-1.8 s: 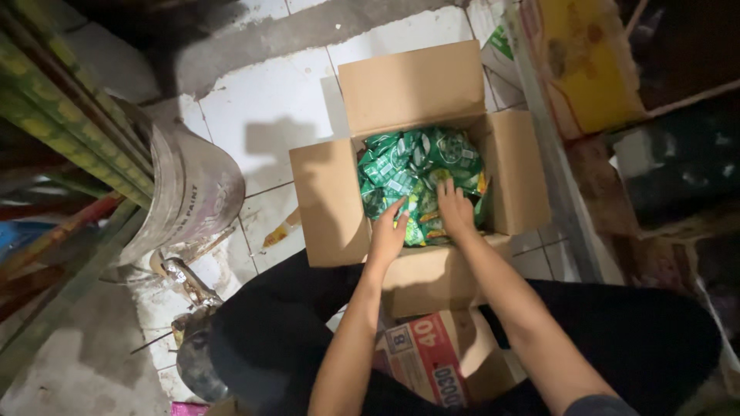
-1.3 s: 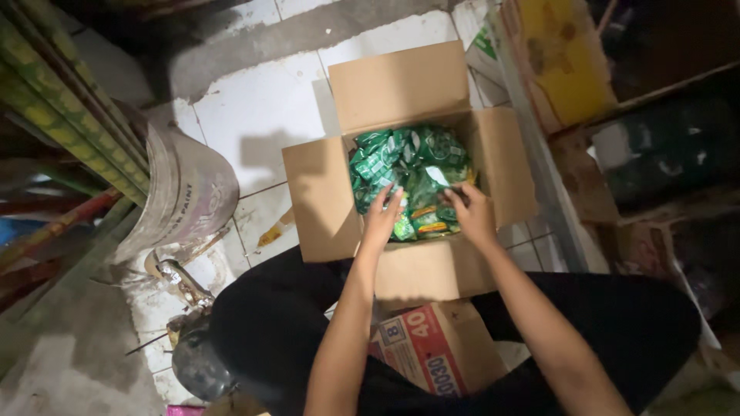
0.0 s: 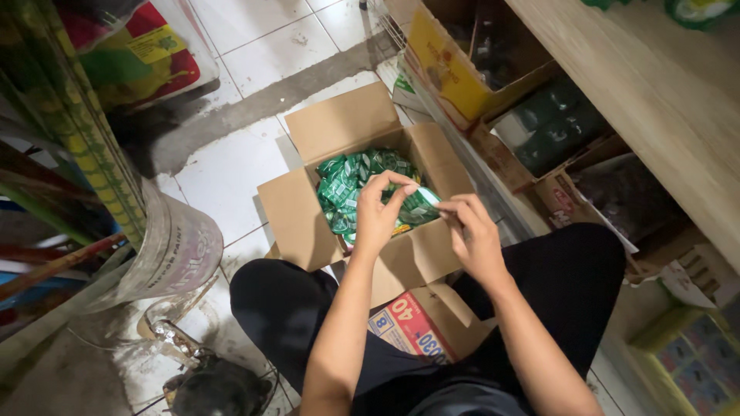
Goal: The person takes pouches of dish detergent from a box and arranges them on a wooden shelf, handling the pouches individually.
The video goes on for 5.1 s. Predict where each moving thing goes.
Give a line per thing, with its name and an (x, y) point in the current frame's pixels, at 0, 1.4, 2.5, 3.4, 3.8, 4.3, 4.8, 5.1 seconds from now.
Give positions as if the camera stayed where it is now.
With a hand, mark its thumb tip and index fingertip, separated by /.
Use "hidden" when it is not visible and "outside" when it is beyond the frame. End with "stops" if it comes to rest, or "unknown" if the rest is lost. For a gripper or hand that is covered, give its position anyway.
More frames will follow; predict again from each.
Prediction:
green Sunlight detergent pouch: (419, 201) (422, 204) (376, 164) (442, 190) (434, 175) (426, 166) (489, 150) (537, 134)
green Sunlight detergent pouch: hidden hidden (431, 173) (545, 220) (550, 202) (541, 190) (644, 201) outside
left hand: (412, 188)/(410, 186) (420, 207)/(420, 192) (370, 161)/(370, 158) (465, 199)/(462, 190) (458, 181)/(452, 168) (452, 172)/(444, 160) (506, 167)/(496, 158) (532, 131)/(522, 125)
right hand: (446, 215)/(440, 204) (437, 198)/(434, 184) (462, 181)/(454, 182) (537, 195)/(528, 182) (506, 222)/(502, 218) (502, 222)/(497, 222) (552, 186)/(543, 174) (702, 94)/(686, 99)

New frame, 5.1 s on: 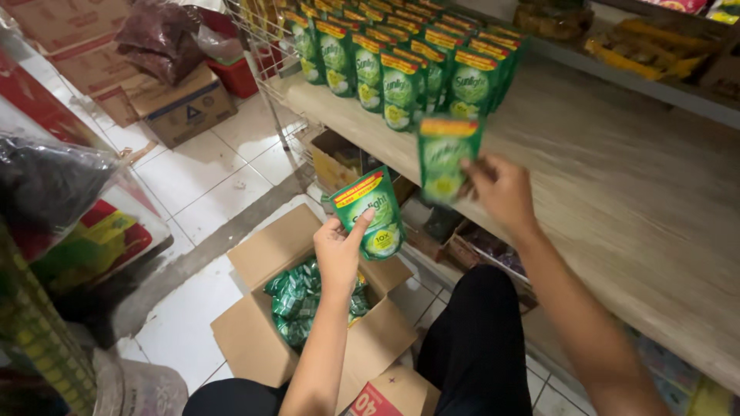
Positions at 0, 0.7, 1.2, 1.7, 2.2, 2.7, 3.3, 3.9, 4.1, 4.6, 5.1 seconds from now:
green Sunlight detergent pouch: (371, 215) (390, 223) (418, 175) (425, 128) (452, 108) stops
green Sunlight detergent pouch: (447, 159) (461, 95) (472, 75) (472, 75) (472, 75) (472, 75) hidden hidden hidden hidden hidden
green Sunlight detergent pouch: hidden hidden hidden hidden hidden hidden hidden hidden hidden (320, 309) (328, 277)
left hand: (370, 214)/(366, 211) (387, 219)/(386, 214) (417, 168)/(414, 166) (420, 118)/(413, 116) (440, 140)/(425, 109) (448, 146)/(433, 106) (348, 223)/(342, 202) (288, 317)/(287, 309) (282, 324)/(281, 317) (298, 303)/(299, 312) (308, 275)/(326, 281)
right hand: (465, 165)/(463, 168) (464, 128)/(467, 126) (454, 156)/(450, 131) (450, 131)/(457, 128) (459, 130)/(458, 133) (459, 123)/(460, 126) (442, 151)/(451, 153) (328, 322)/(325, 313) (320, 334)/(309, 312) (330, 301)/(335, 296) (346, 308)/(342, 294)

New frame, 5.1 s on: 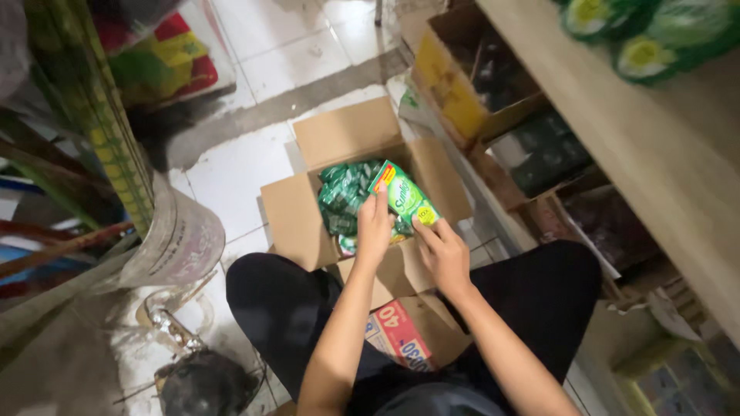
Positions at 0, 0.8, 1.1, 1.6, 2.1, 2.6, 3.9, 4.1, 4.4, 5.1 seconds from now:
green Sunlight detergent pouch: (405, 196) (501, 193) (614, 105) (643, 35) (642, 52) stops
green Sunlight detergent pouch: hidden hidden hidden hidden hidden hidden (345, 202) (320, 196) (304, 192) (321, 204)
left hand: (383, 186)/(397, 198) (515, 165)/(515, 154) (569, 78)/(574, 61) (604, 89)/(613, 42) (596, 95)/(606, 53) (383, 182)/(387, 171) (350, 208)/(331, 203) (327, 202)/(305, 200) (312, 196)/(285, 195) (323, 207)/(314, 204)
right hand: (414, 235)/(415, 219) (518, 215)/(512, 209) (631, 131)/(617, 135) (640, 80)/(648, 75) (638, 82)/(647, 85) (437, 194)/(442, 194) (356, 227)/(349, 216) (355, 195)/(350, 190) (338, 201)/(335, 185) (360, 232)/(358, 207)

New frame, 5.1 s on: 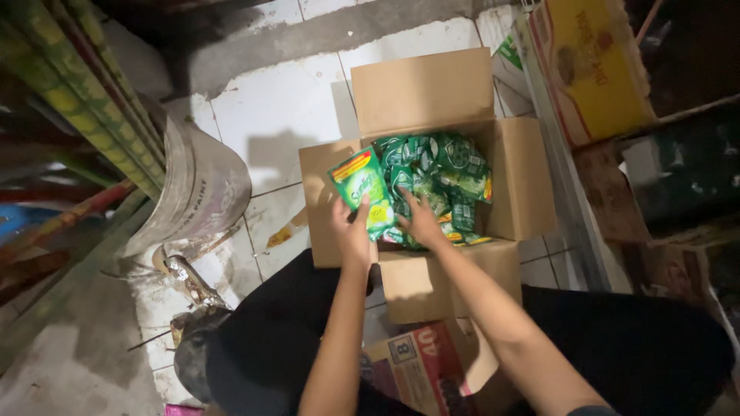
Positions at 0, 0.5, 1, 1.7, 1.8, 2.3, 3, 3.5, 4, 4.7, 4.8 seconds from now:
green Sunlight detergent pouch: (364, 192) (360, 190) (421, 202) (598, 365) (602, 360) (585, 361) (716, 365) outside outside outside outside
green Sunlight detergent pouch: hidden (419, 194) (513, 235) (663, 403) (666, 397) (652, 397) outside outside outside outside outside
left hand: (366, 198)/(355, 188) (357, 194)/(351, 185) (438, 237)/(410, 183) outside/(586, 307) outside/(584, 303) outside/(558, 294) (710, 364)/(698, 339) outside outside outside outside
right hand: (398, 218)/(402, 187) (424, 207)/(422, 193) (500, 263)/(523, 223) outside/(695, 394) outside/(694, 386) outside/(684, 380) outside outside outside outside outside

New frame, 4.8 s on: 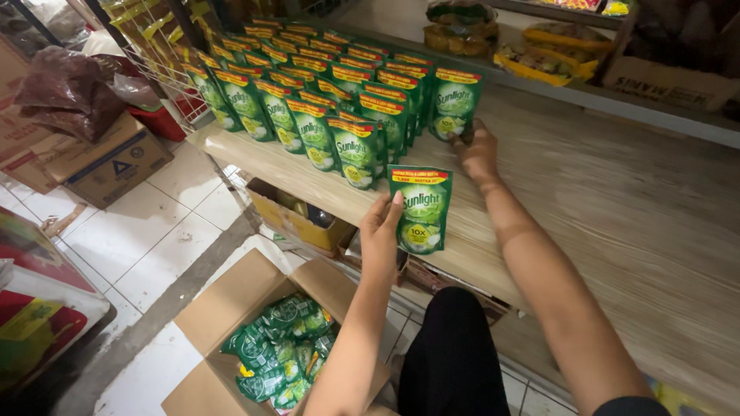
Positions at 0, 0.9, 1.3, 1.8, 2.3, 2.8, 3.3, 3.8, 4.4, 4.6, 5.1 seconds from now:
green Sunlight detergent pouch: (420, 209) (449, 151) (453, 122) (449, 113) (437, 122) hidden hidden hidden hidden hidden hidden
green Sunlight detergent pouch: (454, 105) (454, 81) (454, 81) (454, 81) (454, 81) hidden hidden hidden hidden hidden hidden
left hand: (397, 196)/(405, 191) (410, 163)/(408, 148) (433, 158)/(427, 142) (442, 154)/(435, 130) (429, 187)/(417, 162) (280, 331)/(281, 320) (287, 366)/(286, 359) (296, 366)/(295, 362) (237, 364)/(242, 357) (231, 369)/(233, 364) (233, 360)/(235, 352)
right hand: (451, 134)/(460, 127) (462, 155)/(456, 164) (457, 141)/(463, 138) (459, 140)/(461, 142) (466, 133)/(475, 135) (320, 314)/(317, 307) (337, 358)/(323, 342) (336, 345)/(334, 335) (314, 339)/(316, 328) (341, 366)/(339, 341) (336, 341)/(337, 334)

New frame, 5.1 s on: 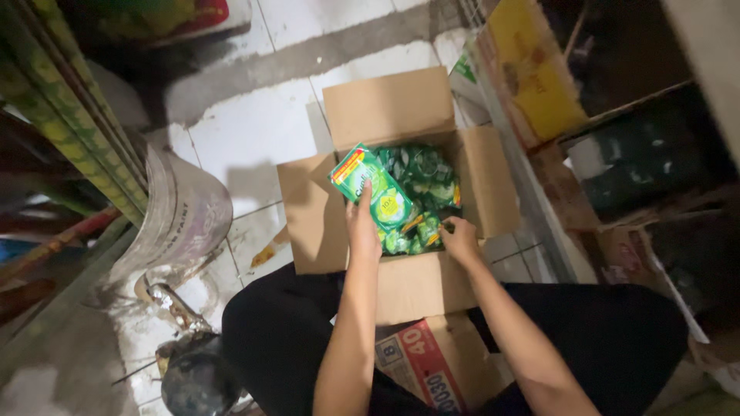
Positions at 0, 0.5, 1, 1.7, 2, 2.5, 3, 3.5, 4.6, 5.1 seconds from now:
green Sunlight detergent pouch: (372, 188) (419, 181) (410, 142) (433, 145) (443, 150) (447, 156) (446, 154) (443, 154) (403, 133) (434, 158)
green Sunlight detergent pouch: (429, 231) (478, 199) (462, 184) (463, 169) (466, 177) (467, 175) (466, 177) (464, 176) (462, 178) (458, 183)
left hand: (366, 184)/(367, 175) (417, 187)/(425, 173) (406, 136)/(411, 126) (431, 138)/(432, 138) (442, 145)/(438, 141) (451, 159)/(446, 151) (450, 159)/(442, 149) (447, 158)/(439, 154) (397, 128)/(395, 127) (446, 151)/(434, 145)
right hand: (439, 228)/(443, 222) (503, 193)/(508, 177) (483, 159)/(481, 152) (480, 151)/(482, 145) (481, 150)/(483, 144) (481, 151)/(483, 141) (478, 148)/(479, 138) (476, 147)/(477, 137) (474, 157)/(474, 147) (467, 165)/(467, 152)

